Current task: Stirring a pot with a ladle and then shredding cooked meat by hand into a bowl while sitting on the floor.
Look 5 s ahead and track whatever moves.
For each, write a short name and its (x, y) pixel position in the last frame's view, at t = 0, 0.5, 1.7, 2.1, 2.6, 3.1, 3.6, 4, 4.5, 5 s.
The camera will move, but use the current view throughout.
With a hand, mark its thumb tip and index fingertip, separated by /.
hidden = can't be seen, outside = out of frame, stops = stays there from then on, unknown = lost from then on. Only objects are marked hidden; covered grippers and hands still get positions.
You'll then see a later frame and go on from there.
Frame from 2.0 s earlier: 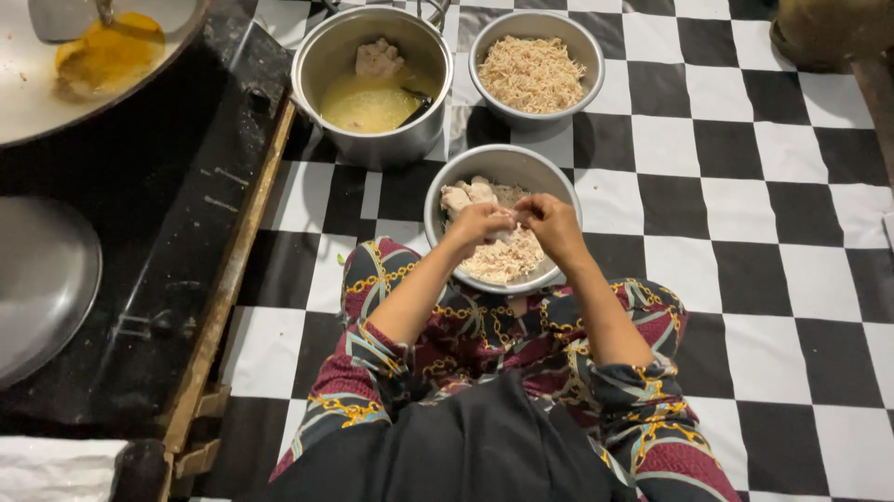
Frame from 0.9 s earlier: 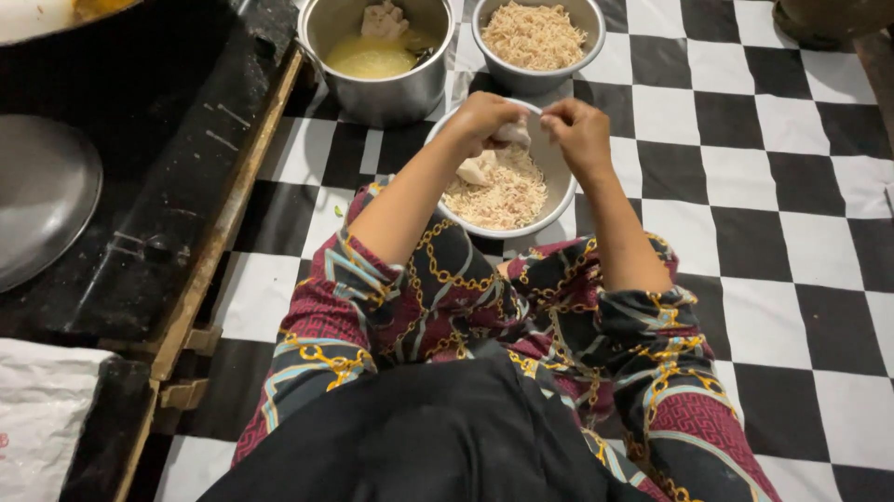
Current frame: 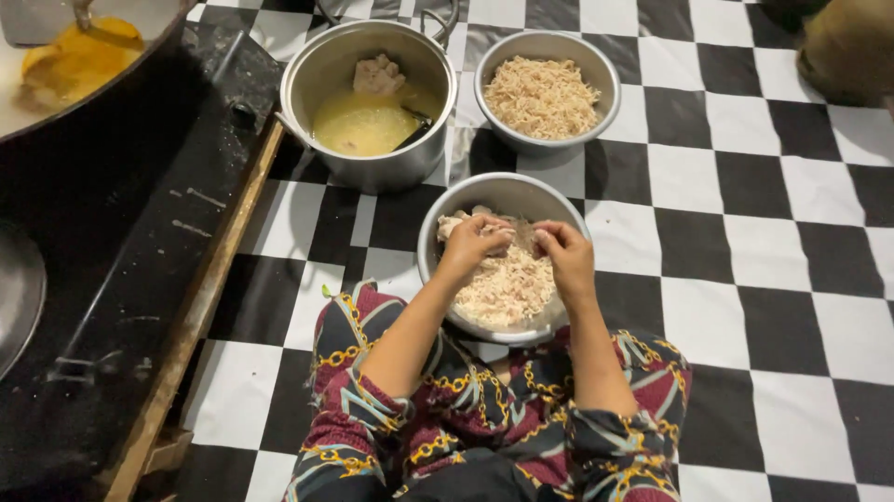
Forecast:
small cooked chicken piece: (499, 234) (510, 238) (508, 245) (511, 243) (502, 243) (509, 252) (499, 235) (509, 239) (507, 239) (512, 248)
left hand: (510, 239)/(507, 225) (518, 242)/(514, 228) (520, 244)/(514, 232) (519, 241)/(513, 228) (512, 243)/(511, 230) (517, 250)/(513, 241) (507, 244)/(507, 225) (518, 246)/(516, 227) (513, 243)/(512, 231) (519, 256)/(520, 236)
right hand: (540, 236)/(535, 228) (527, 245)/(524, 234) (519, 252)/(521, 246) (520, 253)/(527, 235) (547, 242)/(551, 236) (527, 261)/(526, 251) (548, 255)/(538, 247) (521, 253)/(523, 241) (552, 248)/(559, 242) (522, 251)/(525, 239)

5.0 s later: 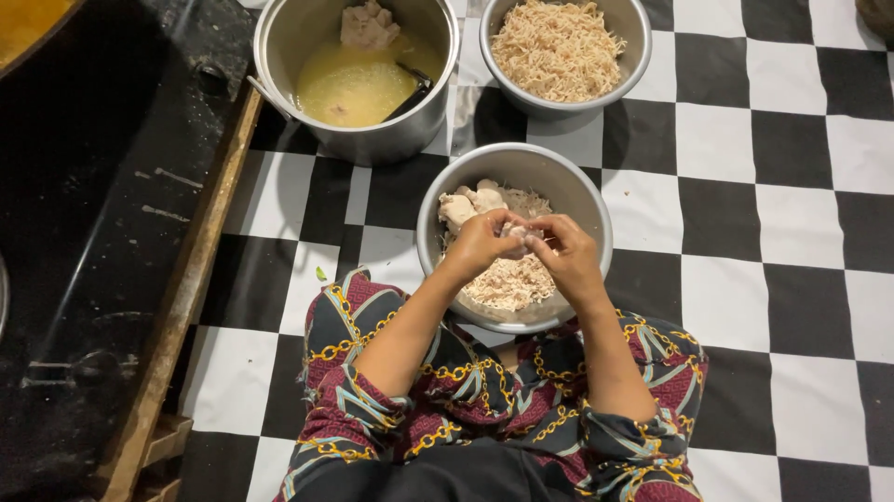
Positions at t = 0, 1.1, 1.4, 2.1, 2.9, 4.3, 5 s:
left hand: (523, 243)/(525, 221) (522, 225)/(522, 219) (518, 246)/(522, 227) (513, 221)/(514, 208) (517, 228)/(515, 212) (518, 242)/(516, 201) (515, 234)/(519, 224)
right hand: (527, 240)/(530, 226) (524, 245)/(530, 233) (522, 246)/(531, 244) (538, 245)/(542, 236) (544, 240)/(547, 229) (544, 249)/(544, 232) (560, 237)/(565, 228)

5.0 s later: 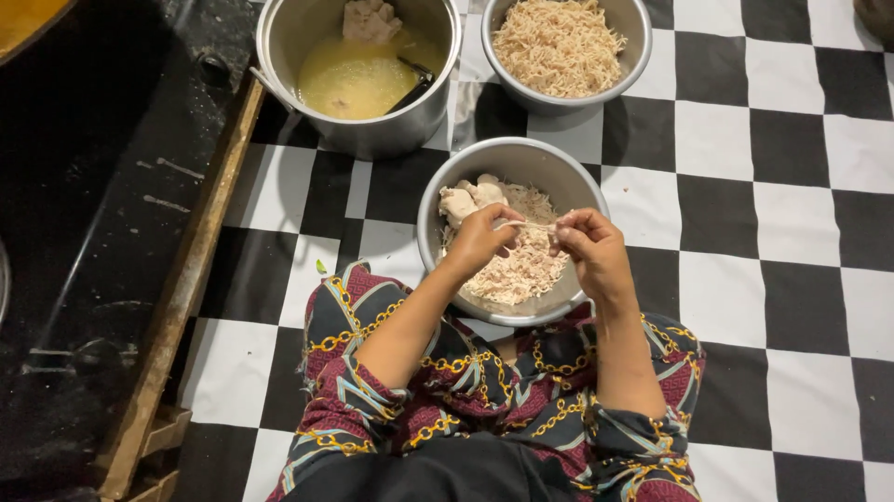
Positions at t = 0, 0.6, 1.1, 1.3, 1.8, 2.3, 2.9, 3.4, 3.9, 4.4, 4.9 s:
left hand: (516, 231)/(520, 220) (518, 248)/(522, 242) (511, 237)/(511, 226) (501, 231)/(510, 212) (512, 250)/(513, 224) (520, 232)/(517, 221) (520, 232)/(519, 217) (521, 231)/(521, 222) (522, 230)/(520, 212) (521, 240)/(520, 221) (508, 221)/(512, 198)
right hand: (560, 233)/(566, 224) (523, 244)/(525, 220) (558, 241)/(563, 231) (551, 251)/(537, 239) (517, 247)/(514, 236) (545, 237)/(550, 227) (521, 241)/(529, 228) (537, 240)/(543, 233) (521, 243)/(531, 226) (529, 243)/(532, 236) (555, 241)/(542, 228)

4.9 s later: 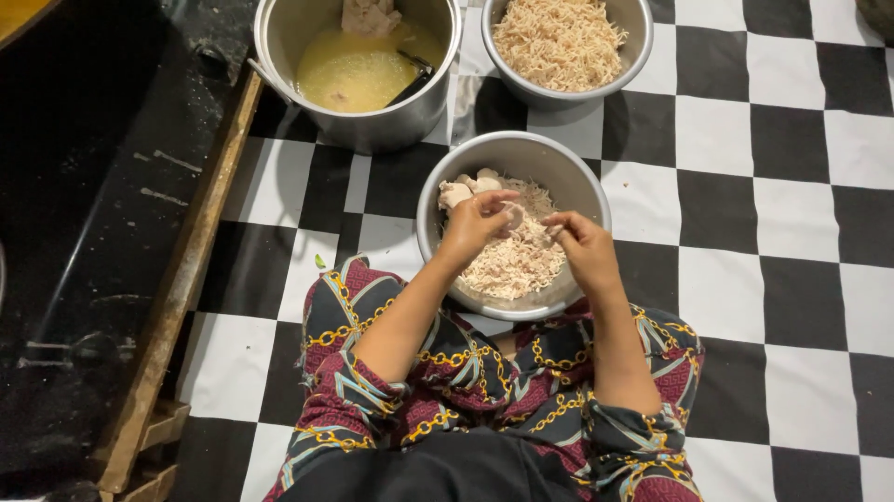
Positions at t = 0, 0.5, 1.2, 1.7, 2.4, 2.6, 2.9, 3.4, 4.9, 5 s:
small cooked chicken piece: (511, 213) (520, 230) (505, 207) (518, 226) (517, 224) (515, 218) (527, 222) (520, 220) stops
left hand: (510, 216)/(514, 192) (525, 245)/(526, 220) (511, 222)/(518, 189) (513, 240)/(530, 184) (521, 231)/(523, 217) (519, 222)/(519, 210) (524, 225)/(521, 214) (516, 224)/(518, 211) stops
right hand: (556, 237)/(544, 223) (531, 242)/(530, 231) (543, 244)/(544, 236) (527, 244)/(525, 236) (562, 227)/(572, 222) (563, 225)/(566, 225) (523, 236)/(535, 219) (541, 233)/(552, 229) (564, 232)/(556, 217) (556, 235)/(557, 221)

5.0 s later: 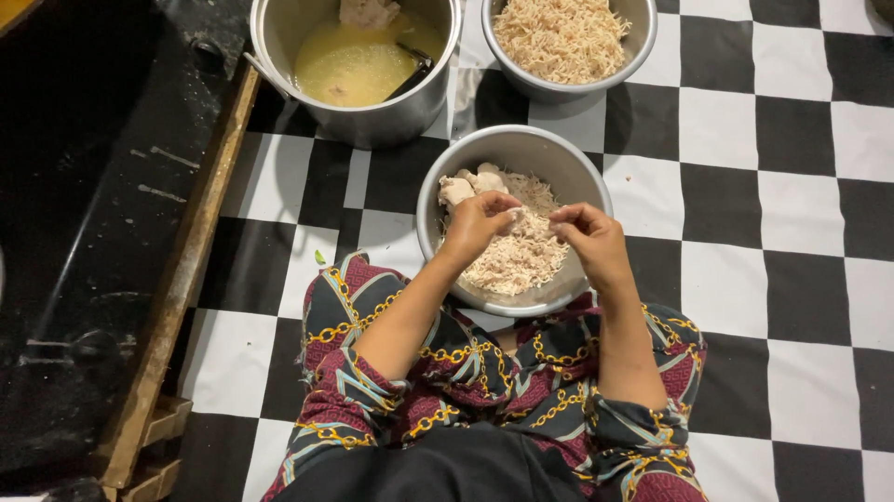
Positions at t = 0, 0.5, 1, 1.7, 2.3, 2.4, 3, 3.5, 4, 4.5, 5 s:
small cooked chicken piece: (514, 213) (523, 217) (524, 218) (521, 222) (522, 224) (521, 222) (522, 218) (527, 223) (511, 213) (509, 213) (504, 193)
left hand: (512, 221)/(517, 206) (523, 222)/(517, 208) (520, 219)/(517, 209) (521, 228)/(517, 218) (521, 224)/(515, 215) (517, 223)/(512, 212) (516, 224)/(520, 205) (526, 224)/(522, 215) (511, 211)/(514, 198) (511, 219)/(514, 196) (502, 200)/(503, 188)
right hand: (553, 231)/(555, 216) (522, 231)/(530, 219) (530, 231)/(542, 226) (528, 238)/(526, 224) (525, 237)/(528, 230) (528, 230)/(535, 225) (525, 235)/(528, 217) (529, 235)/(531, 229) (553, 218)/(547, 207) (503, 226)/(514, 212) (520, 193)/(517, 188)

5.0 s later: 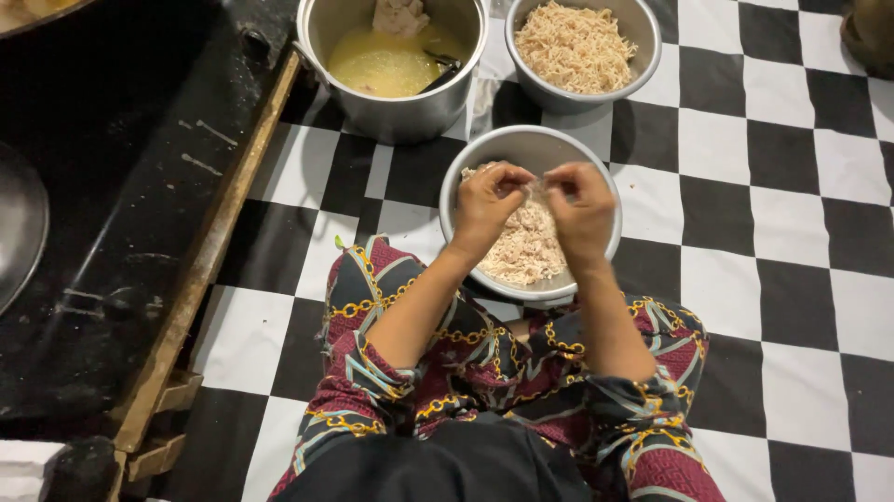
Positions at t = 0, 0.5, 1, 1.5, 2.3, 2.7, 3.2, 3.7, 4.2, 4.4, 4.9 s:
large cooked chicken chunk: (475, 174) (475, 174) (488, 193) (518, 193) (543, 184) stops
left hand: (530, 193)/(532, 181) (526, 237)/(512, 226) (504, 212)/(476, 193) (511, 216)/(505, 182) (521, 233)/(527, 213) (525, 223)/(527, 213) (531, 226)/(541, 195) (528, 216)/(532, 173) (508, 204)/(515, 173) (511, 214)/(510, 205) (539, 211)/(540, 190)
right hand: (549, 185)/(548, 179) (545, 219)/(541, 221) (499, 200)/(497, 171) (534, 202)/(546, 189) (542, 218)/(555, 196) (552, 216)/(562, 202) (533, 225)/(540, 219) (548, 220)/(552, 207) (549, 210)/(550, 201) (557, 212)/(550, 205) (539, 219)/(542, 205)

